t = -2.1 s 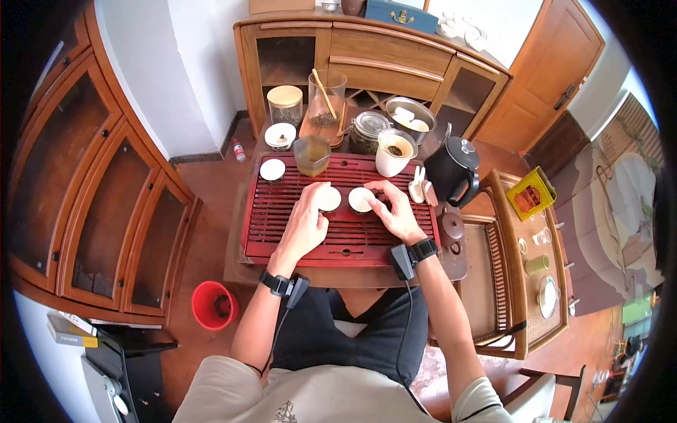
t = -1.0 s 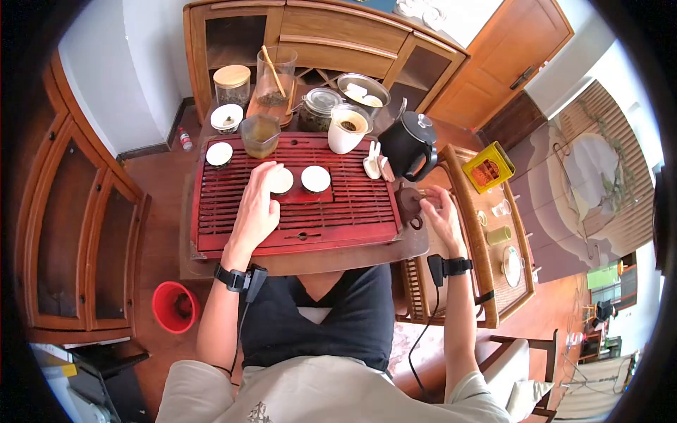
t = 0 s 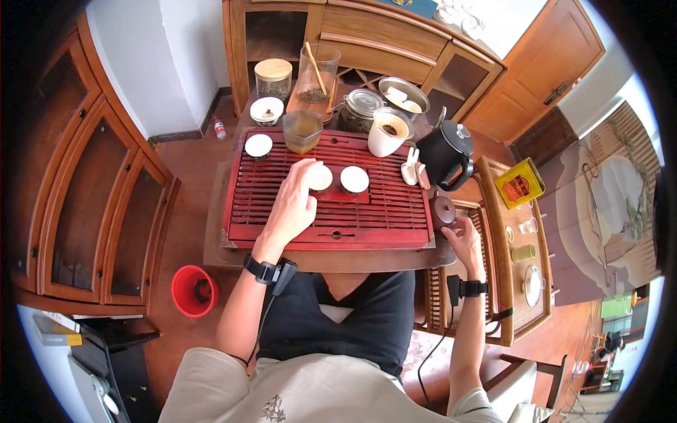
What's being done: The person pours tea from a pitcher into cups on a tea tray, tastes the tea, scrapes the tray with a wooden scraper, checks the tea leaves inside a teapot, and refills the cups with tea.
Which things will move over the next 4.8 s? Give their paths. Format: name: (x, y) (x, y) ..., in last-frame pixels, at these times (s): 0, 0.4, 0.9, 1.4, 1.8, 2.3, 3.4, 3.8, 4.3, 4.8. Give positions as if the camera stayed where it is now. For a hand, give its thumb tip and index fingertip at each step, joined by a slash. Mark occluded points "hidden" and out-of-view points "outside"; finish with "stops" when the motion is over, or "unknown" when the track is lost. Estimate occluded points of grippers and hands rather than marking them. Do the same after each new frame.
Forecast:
glass tea pitcher: (303, 132) (303, 132) (303, 132) (303, 132) (303, 132) (304, 130) (280, 124) (292, 159) (299, 167) (302, 164)
left hand: (306, 198)/(319, 163) (306, 199)/(320, 163) (307, 198)/(319, 163) (300, 199)/(319, 162) (286, 192)/(305, 157) (304, 137)/(291, 99) (299, 133)/(268, 76) (302, 186)/(304, 118) (304, 194)/(318, 131) (304, 189)/(324, 129)
right hand: (444, 230)/(455, 218) (445, 228)/(452, 232) (445, 228)/(451, 232) (460, 214)/(463, 218) (436, 193)/(430, 198) (415, 190)/(413, 192) (417, 195)/(415, 198) stops

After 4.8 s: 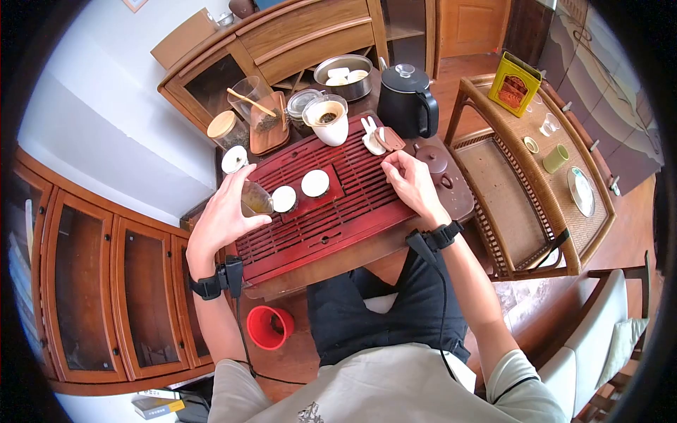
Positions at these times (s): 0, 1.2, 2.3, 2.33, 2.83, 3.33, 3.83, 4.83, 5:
glass tea pitcher: (254, 201) (253, 200) (257, 201) (257, 201) (256, 198) (256, 192) (275, 184) (298, 177) (298, 176)
left hand: (263, 221)/(251, 165) (262, 221)/(254, 167) (266, 223)/(259, 170) (266, 223)/(259, 170) (266, 220)/(257, 168) (269, 213)/(256, 160) (283, 205)/(276, 149) (302, 197)/(316, 144) (301, 195)/(316, 143)

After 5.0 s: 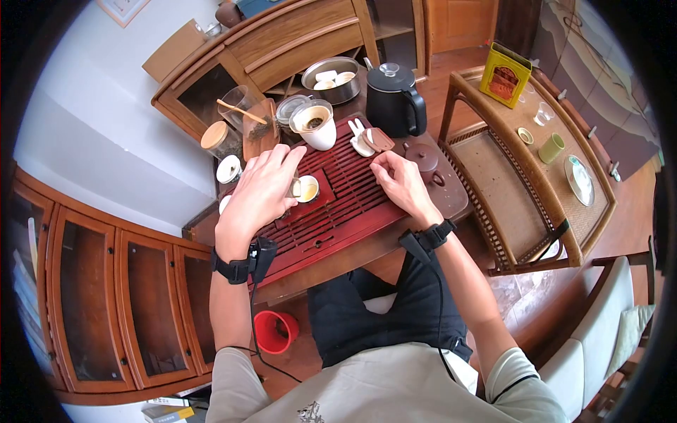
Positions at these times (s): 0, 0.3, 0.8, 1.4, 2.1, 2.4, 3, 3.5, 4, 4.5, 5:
glass tea pitcher: (288, 183) (287, 182) (273, 165) (244, 160) (250, 169) (250, 176) stops
left hand: (291, 202)/(302, 150) (288, 198)/(300, 146) (282, 187)/(275, 134) (254, 169)/(227, 136) (252, 176)/(220, 149) (245, 215)/(233, 200) (266, 221)/(256, 210) stops

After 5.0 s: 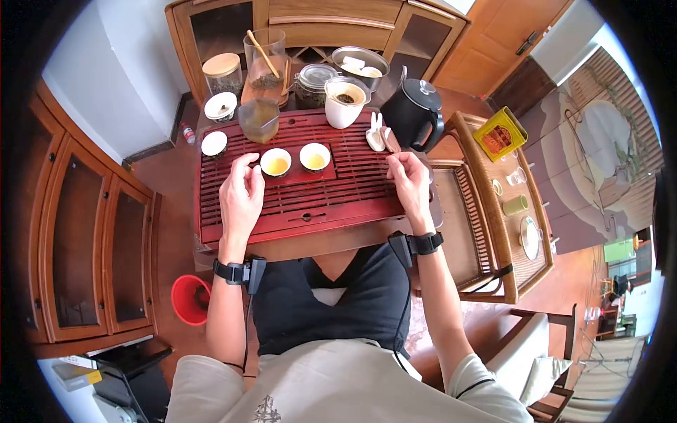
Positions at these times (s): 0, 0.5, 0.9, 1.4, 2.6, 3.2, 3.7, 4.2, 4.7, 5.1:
small white teacup: (276, 163) (276, 163) (276, 163) (276, 163) (276, 163) (276, 163) (276, 163) (276, 163) (274, 162) (294, 139)
small white teacup: (314, 158) (314, 157) (317, 157) (368, 103) (355, 136) (336, 153) stops
left hand: (257, 169)/(254, 156) (250, 168)/(247, 155) (244, 166)/(241, 155) (246, 167)/(242, 155) (242, 167)/(240, 157) (221, 158)/(225, 145) (237, 160)/(233, 145) (226, 162)/(231, 157) (241, 174)/(246, 171) (242, 175)/(247, 172)
right hand: (390, 157)/(388, 161) (312, 155)/(324, 133) (306, 174)/(318, 144) (352, 120)/(366, 93) (343, 152)/(353, 122) (305, 233)/(307, 207) (248, 306)/(261, 294) (268, 244)/(278, 224) (270, 183)/(280, 147) (284, 160)/(295, 125)

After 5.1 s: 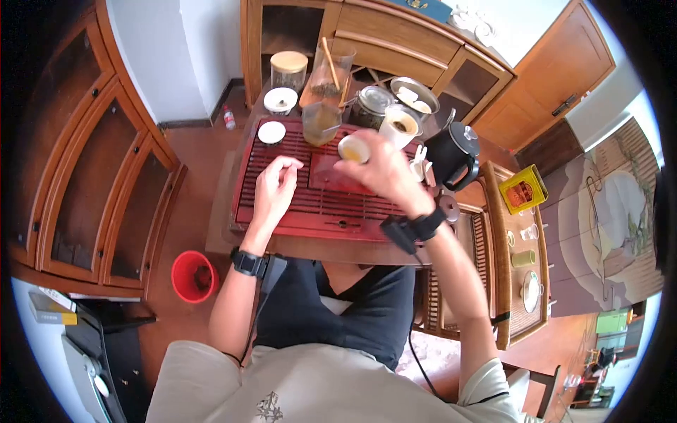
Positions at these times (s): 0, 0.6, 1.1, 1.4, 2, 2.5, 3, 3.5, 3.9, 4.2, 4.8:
small white teacup: (353, 150) (418, 109) (418, 100) (411, 100) (334, 166) stops
right hand: (340, 166)/(356, 138) (415, 123)/(420, 99) (423, 107)/(413, 91) (408, 114)/(410, 85) (326, 181)/(343, 156) (370, 180)/(387, 150) (363, 178)/(379, 151) (398, 180)/(406, 168) (411, 178)/(411, 174) stops

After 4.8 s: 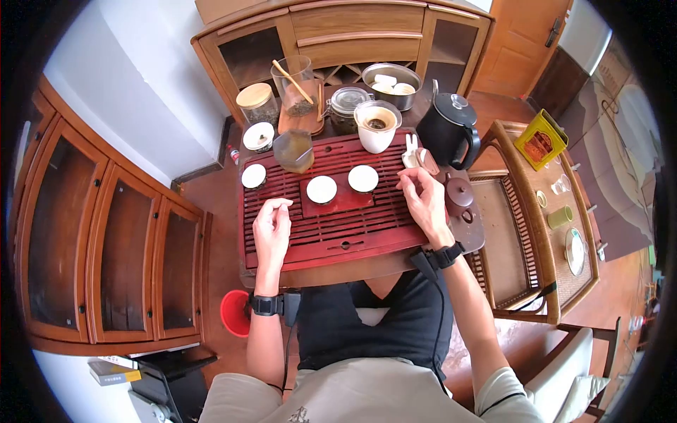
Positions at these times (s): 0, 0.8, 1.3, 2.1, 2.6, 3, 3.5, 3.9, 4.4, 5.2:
brown clay teapot: (458, 195) (458, 194) (453, 193) (395, 216) (365, 227) (364, 221) stops
brown clay teapot lid: (460, 191) (459, 189) (455, 191) (397, 212) (366, 223) (364, 218) (363, 221) (360, 217) (361, 216) (404, 183)
left hand: (284, 206)/(290, 204) (283, 204)/(289, 202) (286, 207)/(290, 204) (284, 206)/(288, 203) (284, 206)/(288, 203) (311, 224)/(315, 222) (370, 255)/(354, 255) (336, 235)/(328, 233) stops
right hand: (404, 177)/(402, 175) (452, 194)/(464, 173) (449, 212)/(452, 169) (395, 238)/(397, 184) (358, 248)/(370, 198) (347, 236)/(379, 199) (363, 224)/(372, 210) (356, 219)/(369, 209) (356, 214)/(369, 208) (405, 179)/(417, 179)

